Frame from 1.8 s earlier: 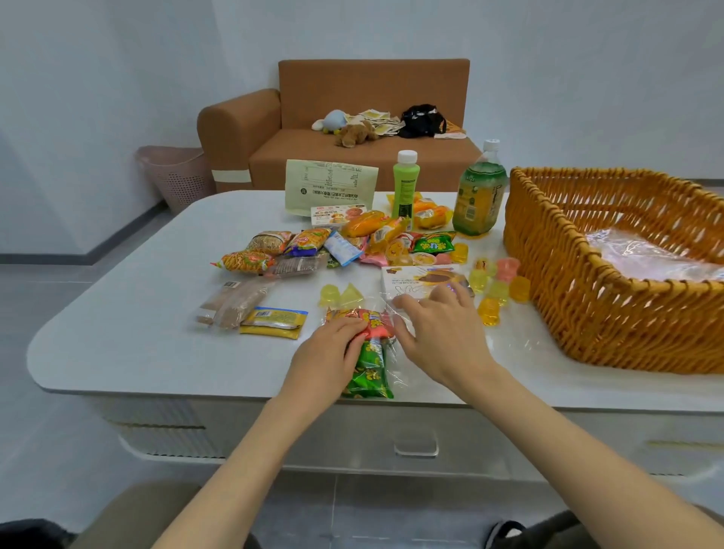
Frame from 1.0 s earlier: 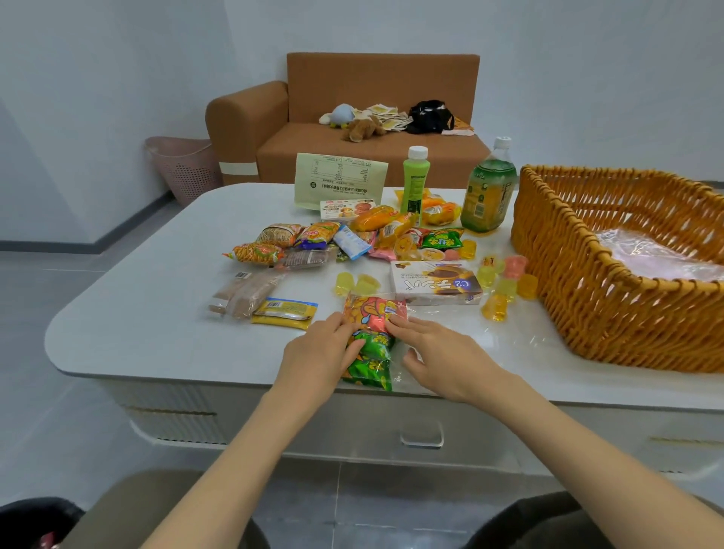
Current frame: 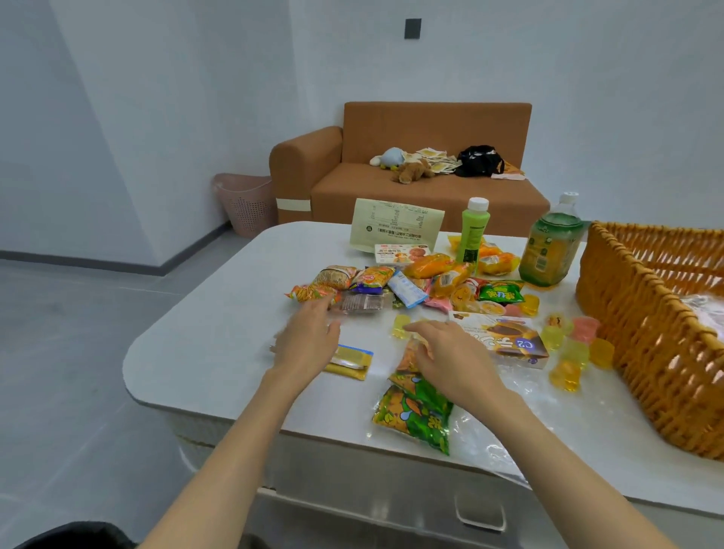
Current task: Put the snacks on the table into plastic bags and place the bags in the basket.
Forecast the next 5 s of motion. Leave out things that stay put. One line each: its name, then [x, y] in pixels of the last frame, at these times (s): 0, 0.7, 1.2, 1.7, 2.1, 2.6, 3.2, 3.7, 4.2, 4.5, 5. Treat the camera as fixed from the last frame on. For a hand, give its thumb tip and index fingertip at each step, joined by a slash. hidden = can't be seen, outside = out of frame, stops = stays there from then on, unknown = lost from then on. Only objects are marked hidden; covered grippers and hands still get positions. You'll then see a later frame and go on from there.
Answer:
clear plastic bag with red and green snack packets: [436, 408] [436, 408] [436, 408] [436, 408] [436, 408] [436, 408] [421, 407] stops
red snack packet: hidden hidden hidden hidden hidden hidden hidden hidden [475, 281] [477, 280] [492, 243]
green snack packet: [500, 292] [500, 292] [500, 292] [500, 292] [500, 292] [500, 292] [500, 292] [500, 292] [513, 284] [526, 281] [552, 275]
orange noodle snack packet: [312, 293] [308, 292] [331, 289] [335, 313] [325, 308] stops
yellow-green jelly cup: [402, 325] [402, 325] [402, 325] [402, 325] [402, 324] [439, 295] [438, 299] stops
left hand: [335, 316]/[331, 289] [337, 296]/[327, 273] [333, 297]/[333, 264] [343, 339]/[358, 291] [376, 331]/[388, 311] [401, 324]/[400, 308] [411, 359]/[404, 335] [405, 298]/[405, 291] [430, 290]/[434, 280] [434, 277]/[439, 267] [413, 274]/[417, 260]
right hand: [419, 338]/[403, 315] [370, 284]/[363, 262] [358, 295]/[369, 293] [409, 317]/[408, 306] [402, 320]/[403, 310] [433, 296]/[439, 278] [421, 330]/[418, 309] [462, 290]/[463, 277] [463, 283]/[474, 270] [468, 291]/[482, 274] [492, 256]/[521, 239]

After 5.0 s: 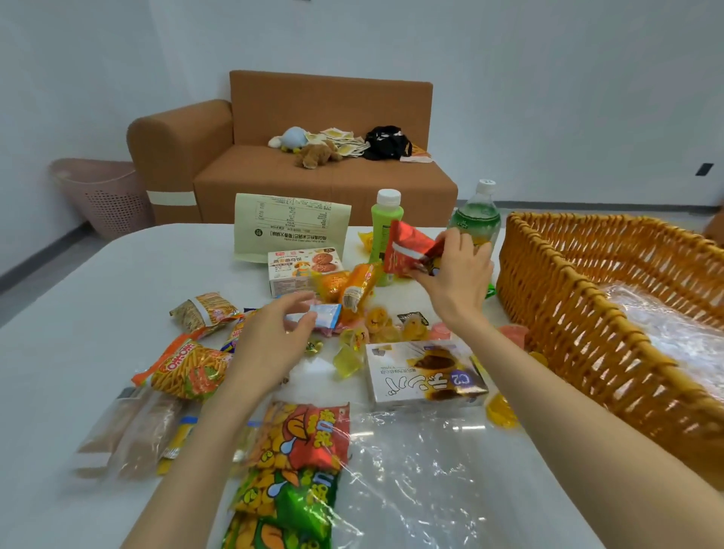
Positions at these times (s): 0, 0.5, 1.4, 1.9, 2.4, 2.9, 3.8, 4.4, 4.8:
clear plastic bag with red and green snack packets: [328, 481] [328, 481] [328, 481] [328, 481] [328, 481] [328, 481] [328, 481] [329, 458] [320, 456]
red snack packet: [412, 249] [345, 363] [361, 441] [442, 478] [442, 481] [462, 541] [509, 407] [455, 477] [380, 482]
green snack packet: [481, 283] [409, 419] [526, 447] [546, 462] stops
left hand: [313, 307]/[317, 285] [348, 372]/[347, 362] [366, 461]/[356, 431] [441, 508]/[425, 458] [417, 500]/[391, 426] [472, 539]/[463, 489] [377, 454]/[381, 433] [311, 459]/[311, 410] [299, 468]/[300, 414]
right hand: [413, 266]/[445, 242] [342, 409]/[382, 343] [501, 465]/[490, 414] [468, 515]/[460, 478] [493, 520]/[484, 518] [501, 539]/[531, 465] [540, 426]/[520, 407] [474, 475]/[475, 480] [421, 503]/[412, 505]

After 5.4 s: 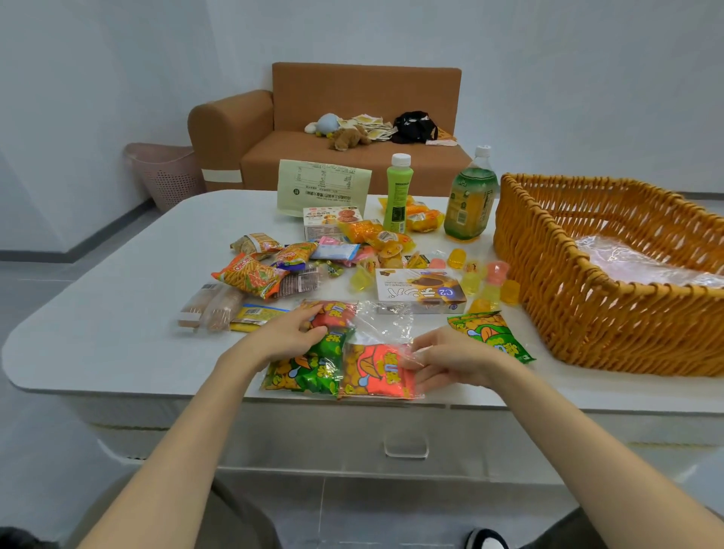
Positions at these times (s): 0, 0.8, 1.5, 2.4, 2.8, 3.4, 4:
clear plastic bag with red and green snack packets: [342, 351] [341, 354] [371, 357] [390, 352] [344, 347] [328, 349] [332, 345]
green snack packet: [492, 334] [492, 334] [471, 340] [431, 328] [378, 320] stops
left hand: [329, 322]/[326, 298] [345, 330]/[328, 302] [387, 331]/[360, 292] [392, 337]/[371, 290] [342, 301]/[326, 282] [332, 331]/[325, 292] [344, 336]/[330, 291]
right hand: [400, 365]/[403, 368] [392, 361]/[404, 363] [462, 317]/[468, 302] [424, 340]/[420, 311] [382, 334]/[380, 316] [395, 321]/[393, 309] [386, 329]/[381, 331]

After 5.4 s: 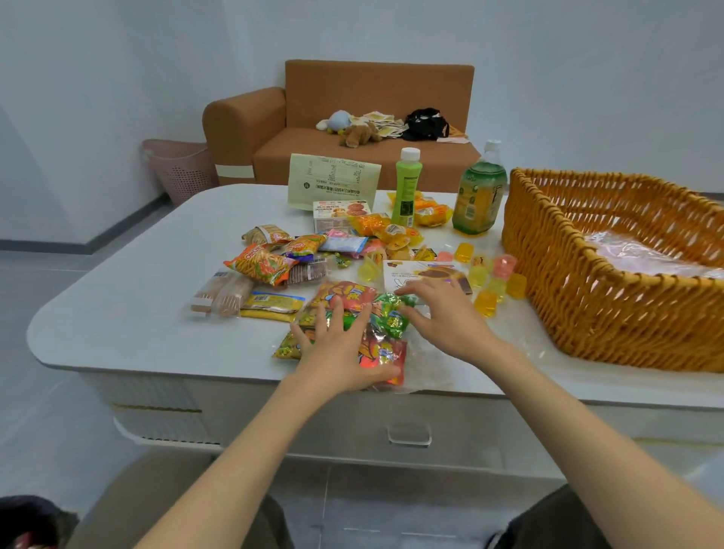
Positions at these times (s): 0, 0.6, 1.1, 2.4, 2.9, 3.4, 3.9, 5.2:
clear plastic bag with red and green snack packets: [368, 334] [351, 312] [348, 317] [332, 324] stops
red snack packet: [385, 357] [334, 346] [325, 337] [303, 339] [309, 353] [309, 354] [324, 357] [326, 357]
green snack packet: [391, 314] [378, 324] [376, 333] [355, 341] [362, 352] [365, 349] [356, 355] [355, 349]
left hand: [400, 368]/[371, 297] [312, 343]/[358, 317] [321, 373]/[323, 365] [268, 338]/[273, 339] [279, 342]/[283, 352] [286, 340]/[280, 355] [311, 368]/[331, 355] [312, 294]/[315, 285]
right hand: [399, 307]/[396, 293] [382, 361]/[376, 320] [405, 374]/[384, 364] [393, 372]/[382, 363] [397, 337]/[398, 356] [395, 330]/[398, 352] [375, 353]/[354, 342] [358, 298]/[351, 288]

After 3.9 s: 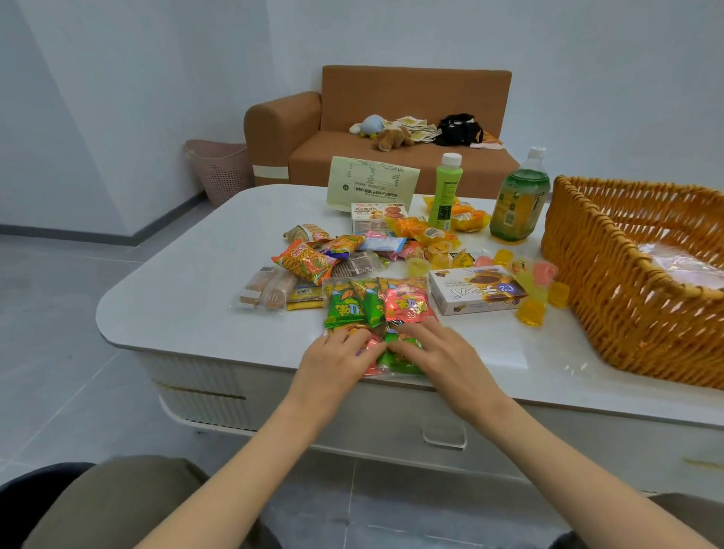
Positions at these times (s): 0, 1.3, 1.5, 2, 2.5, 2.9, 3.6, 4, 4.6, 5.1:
clear plastic bag with red and green snack packets: [379, 323] [378, 325] [380, 323] [378, 327] [395, 346] [401, 347] [442, 319] [630, 177] [719, 154] [610, 206]
red snack packet: [364, 353] [367, 353] [367, 353] [366, 354] [409, 383] [423, 379] [477, 357] [694, 230] [690, 159] [591, 217]
green snack packet: [398, 353] [398, 347] [391, 351] [396, 352] [425, 341] [437, 331] [484, 289] [713, 126] [709, 122] [604, 180]
left hand: [354, 362]/[374, 351] [358, 291]/[360, 283] [368, 294]/[367, 276] [364, 304]/[370, 279] [368, 315]/[371, 311] [381, 313]/[364, 291] [419, 298]/[379, 257] [587, 161]/[533, 125] [620, 199]/[622, 189] [580, 211]/[583, 197]
right hand: [417, 352]/[397, 340] [403, 298]/[395, 288] [391, 292]/[383, 279] [391, 304]/[384, 280] [432, 317]/[423, 307] [423, 349]/[434, 323] [477, 323]/[501, 272] [690, 186]/outside outside [633, 190]/[606, 179]

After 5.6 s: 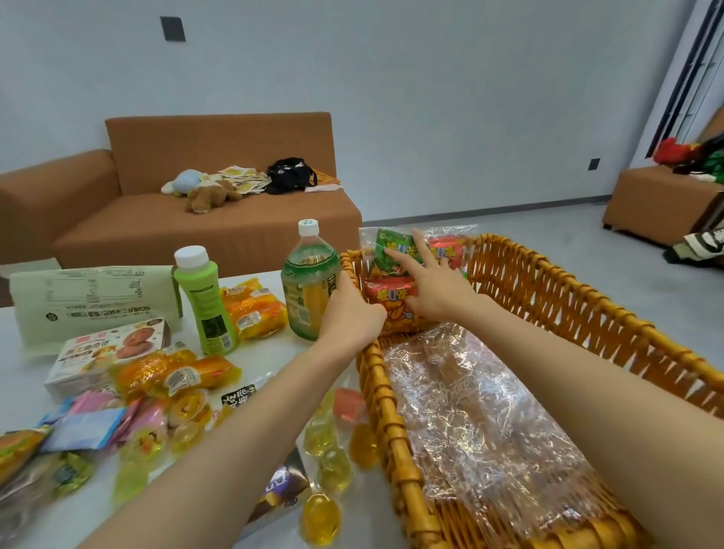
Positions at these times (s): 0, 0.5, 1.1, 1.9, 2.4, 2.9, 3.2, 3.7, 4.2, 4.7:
stack of empty clear plastic bags: [481, 419] [481, 419] [481, 419] [481, 419] [489, 412] [494, 318] hidden hidden hidden outside
left hand: [370, 305]/[356, 268] [313, 286]/[300, 250] unknown
right hand: [414, 298]/[386, 247] [404, 276]/[379, 244] unknown

